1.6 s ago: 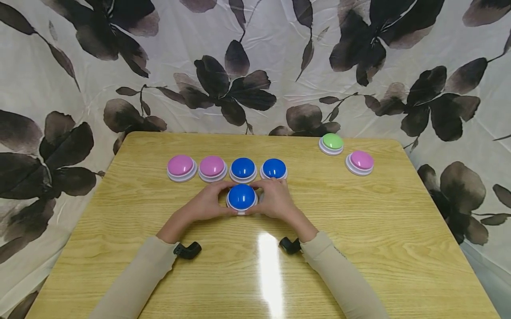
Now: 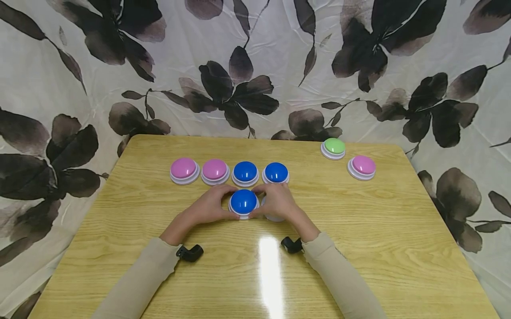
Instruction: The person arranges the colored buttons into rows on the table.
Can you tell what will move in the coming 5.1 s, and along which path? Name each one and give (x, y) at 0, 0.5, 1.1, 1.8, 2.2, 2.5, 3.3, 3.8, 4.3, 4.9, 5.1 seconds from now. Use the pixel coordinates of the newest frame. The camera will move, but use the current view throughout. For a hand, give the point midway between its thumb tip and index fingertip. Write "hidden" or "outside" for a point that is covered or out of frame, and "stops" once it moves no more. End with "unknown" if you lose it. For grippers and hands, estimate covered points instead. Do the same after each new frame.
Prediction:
left hand: (234, 203) (235, 204) (233, 203) (234, 203) (230, 200) (223, 190) (216, 193) (222, 192) (230, 196) (240, 192) (243, 191)
right hand: (242, 203) (243, 203) (242, 202) (242, 203) (248, 193) (269, 177) (341, 148) (359, 157) (357, 165) stops

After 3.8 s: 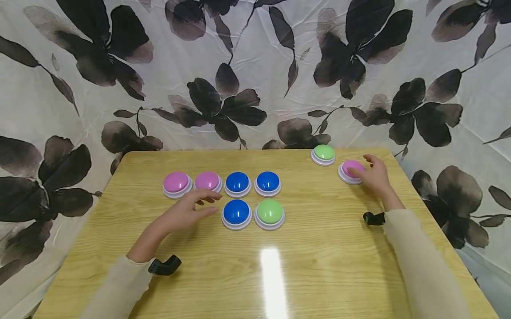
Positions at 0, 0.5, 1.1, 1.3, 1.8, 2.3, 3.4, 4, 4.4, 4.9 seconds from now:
pink button with white base: (352, 172) (352, 172) (352, 171) (352, 172) (348, 171) (341, 175) (310, 185) (306, 186) (305, 187) (300, 191)
left hand: (213, 202) (221, 206) (231, 201) (234, 200) (246, 194) (264, 189) (282, 183) (287, 184) (289, 186) (288, 190)
right hand: (347, 161) (346, 169) (345, 171) (345, 171) (341, 170) (334, 175) (302, 184) (298, 185) (297, 187) (293, 191)

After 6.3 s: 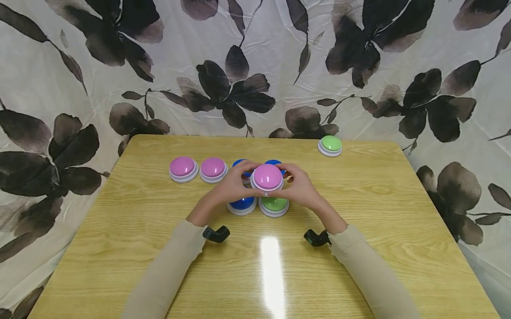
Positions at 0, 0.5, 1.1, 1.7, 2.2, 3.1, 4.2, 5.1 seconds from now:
pink button with white base: (267, 179) (245, 180) (228, 181) (214, 186) (208, 189) (207, 194) stops
left hand: (258, 178) (236, 180) (218, 181) (206, 186) (201, 190) (202, 195) stops
right hand: (263, 179) (242, 181) (225, 182) (213, 186) (205, 190) (207, 195) (206, 197) (212, 184)

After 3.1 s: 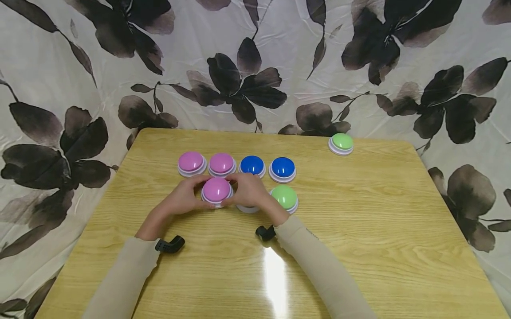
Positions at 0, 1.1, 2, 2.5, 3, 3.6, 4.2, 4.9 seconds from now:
left hand: (210, 192) (210, 194) (209, 194) (208, 195) (207, 193) (194, 184) (204, 184) (218, 188)
right hand: (215, 192) (214, 194) (220, 181) (227, 172) (277, 155) (323, 146) (342, 141) (336, 144)

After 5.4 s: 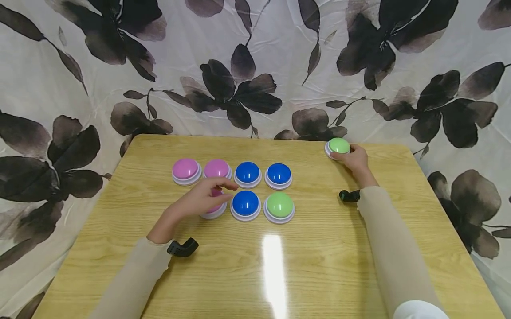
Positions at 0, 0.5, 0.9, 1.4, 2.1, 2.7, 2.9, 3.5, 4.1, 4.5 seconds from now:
green button with white base: (338, 148) (337, 150) (337, 151) (340, 154) (335, 158) (330, 161) (328, 163) (326, 169) (321, 176) (316, 182)
left hand: (228, 191) (237, 188) (248, 184) (258, 182) (270, 183) (283, 182) (286, 181) (296, 177) (300, 176) (302, 180)
right hand: (329, 149) (329, 150) (329, 150) (332, 153) (327, 159) (323, 161) (321, 163) (318, 169) (314, 176) (309, 182)

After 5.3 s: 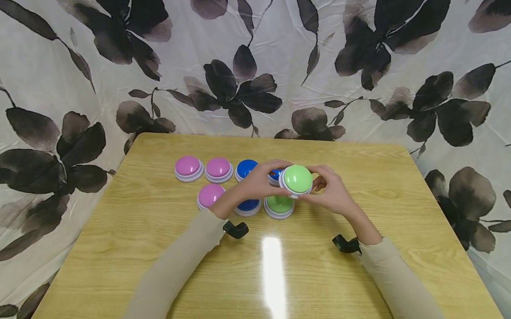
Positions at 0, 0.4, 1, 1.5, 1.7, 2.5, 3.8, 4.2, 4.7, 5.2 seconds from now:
green button with white base: (297, 181) (270, 181) (240, 177) (216, 178) (205, 179) (181, 185) (177, 191) (178, 193) stops
left hand: (285, 179) (260, 179) (229, 177) (205, 178) (195, 179) (172, 185) (170, 189) (172, 192) stops
right hand: (292, 182) (267, 183) (238, 179) (214, 178) (203, 179) (180, 185) (176, 189) (177, 193) stops

